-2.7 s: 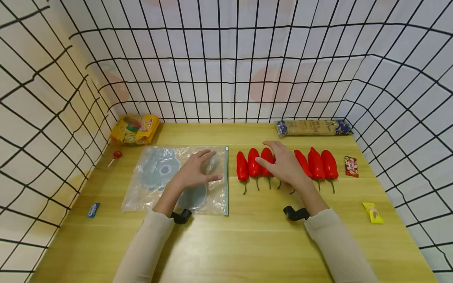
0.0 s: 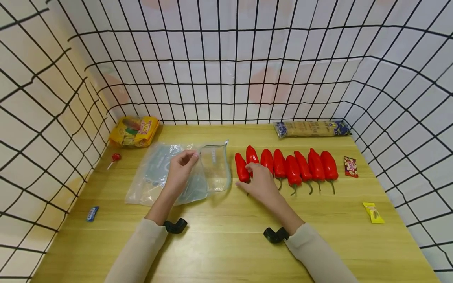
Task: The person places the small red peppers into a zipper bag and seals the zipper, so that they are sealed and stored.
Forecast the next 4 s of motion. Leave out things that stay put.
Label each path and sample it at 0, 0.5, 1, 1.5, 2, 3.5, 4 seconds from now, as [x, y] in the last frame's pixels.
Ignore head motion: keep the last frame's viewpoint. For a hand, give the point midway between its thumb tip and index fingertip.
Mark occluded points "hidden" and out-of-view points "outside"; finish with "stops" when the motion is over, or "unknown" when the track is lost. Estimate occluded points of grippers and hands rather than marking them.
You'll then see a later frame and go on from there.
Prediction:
small red pepper: [241, 167] [242, 162] [230, 167] [212, 171] [213, 167] [185, 160] [185, 160]
small red pepper: [252, 158] [252, 158] [252, 158] [252, 158] [252, 158] [256, 160] [243, 167]
right hand: [244, 175] [251, 169] [246, 169] [226, 167] [242, 162] [255, 160] [248, 171]

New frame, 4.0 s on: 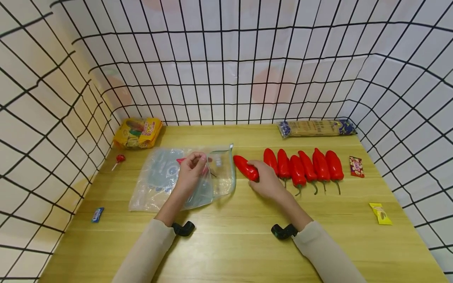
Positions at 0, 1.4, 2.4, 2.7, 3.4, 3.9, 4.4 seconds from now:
small red pepper: [246, 168] [216, 179] [213, 186] [207, 182] [202, 185] stops
small red pepper: [270, 161] [270, 161] [270, 161] [270, 161] [270, 161] [262, 165] [262, 166]
right hand: [251, 171] [230, 169] [247, 169] [235, 165] [258, 164] [262, 169] [264, 171]

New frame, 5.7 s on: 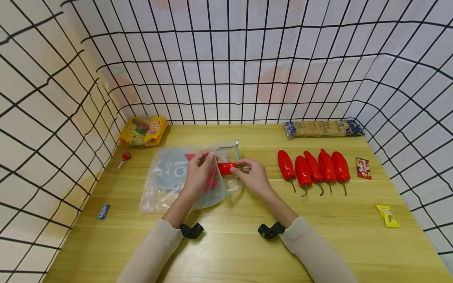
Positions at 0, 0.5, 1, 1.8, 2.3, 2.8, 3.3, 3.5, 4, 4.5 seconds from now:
small red pepper: [222, 169] [216, 168] [186, 180] stops
small red pepper: [286, 165] [286, 165] [286, 165] [286, 165] [287, 163] [278, 163] [273, 159] [266, 159] [234, 172] [220, 179]
right hand: [236, 167] [242, 168] [249, 169] [251, 165] [284, 162] [279, 167] [286, 159] [283, 158] [251, 168] [238, 172]

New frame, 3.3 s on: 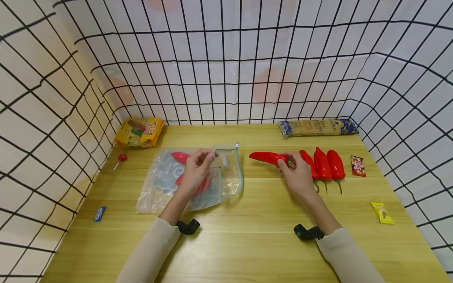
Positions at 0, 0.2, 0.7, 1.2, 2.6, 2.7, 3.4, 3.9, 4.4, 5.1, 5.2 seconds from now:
small red pepper: [268, 158] [261, 158] [230, 171] [215, 179] [206, 191] stops
small red pepper: [297, 169] [297, 169] [297, 169] [297, 169] [297, 169] [297, 169] [289, 165] [287, 166] [256, 159] [220, 173] [219, 175]
right hand: [281, 158] [278, 157] [247, 167] [234, 171] [261, 165] [271, 164] [287, 167] [287, 170] [272, 160] [236, 167] [235, 168]

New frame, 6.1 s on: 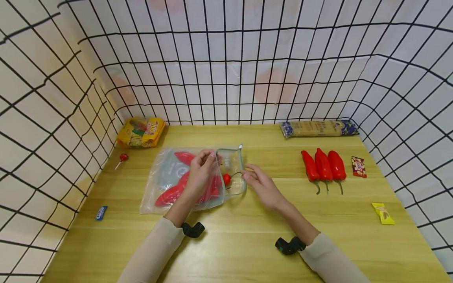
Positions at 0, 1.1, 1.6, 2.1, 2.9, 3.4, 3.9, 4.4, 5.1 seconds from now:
small red pepper: [310, 166] [310, 166] [304, 164] [286, 164] [226, 167] [219, 169] [220, 169] [214, 174] hidden
right hand: [248, 169] [293, 161] [303, 166] [293, 165] [241, 166] [236, 164] [247, 169] [233, 166] [304, 159]

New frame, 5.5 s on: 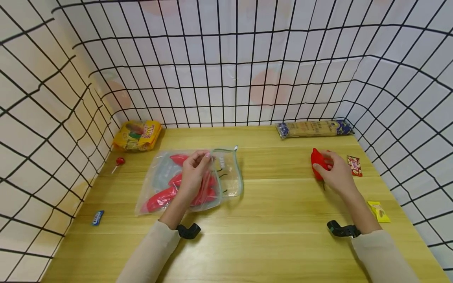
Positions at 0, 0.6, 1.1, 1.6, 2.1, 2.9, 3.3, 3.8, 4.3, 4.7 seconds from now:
small red pepper: [318, 164] [310, 164] [286, 160] [237, 173] [216, 177] [219, 183] [208, 184] [204, 182] stops
left hand: [214, 154] [214, 154] [215, 154] [214, 153] [213, 152] [213, 153] [214, 152] [215, 152] [207, 151] [202, 150]
right hand: [319, 158] [311, 168] [297, 166] [253, 170] [231, 171] [250, 178] [236, 167] [257, 163] [318, 159] [331, 168]

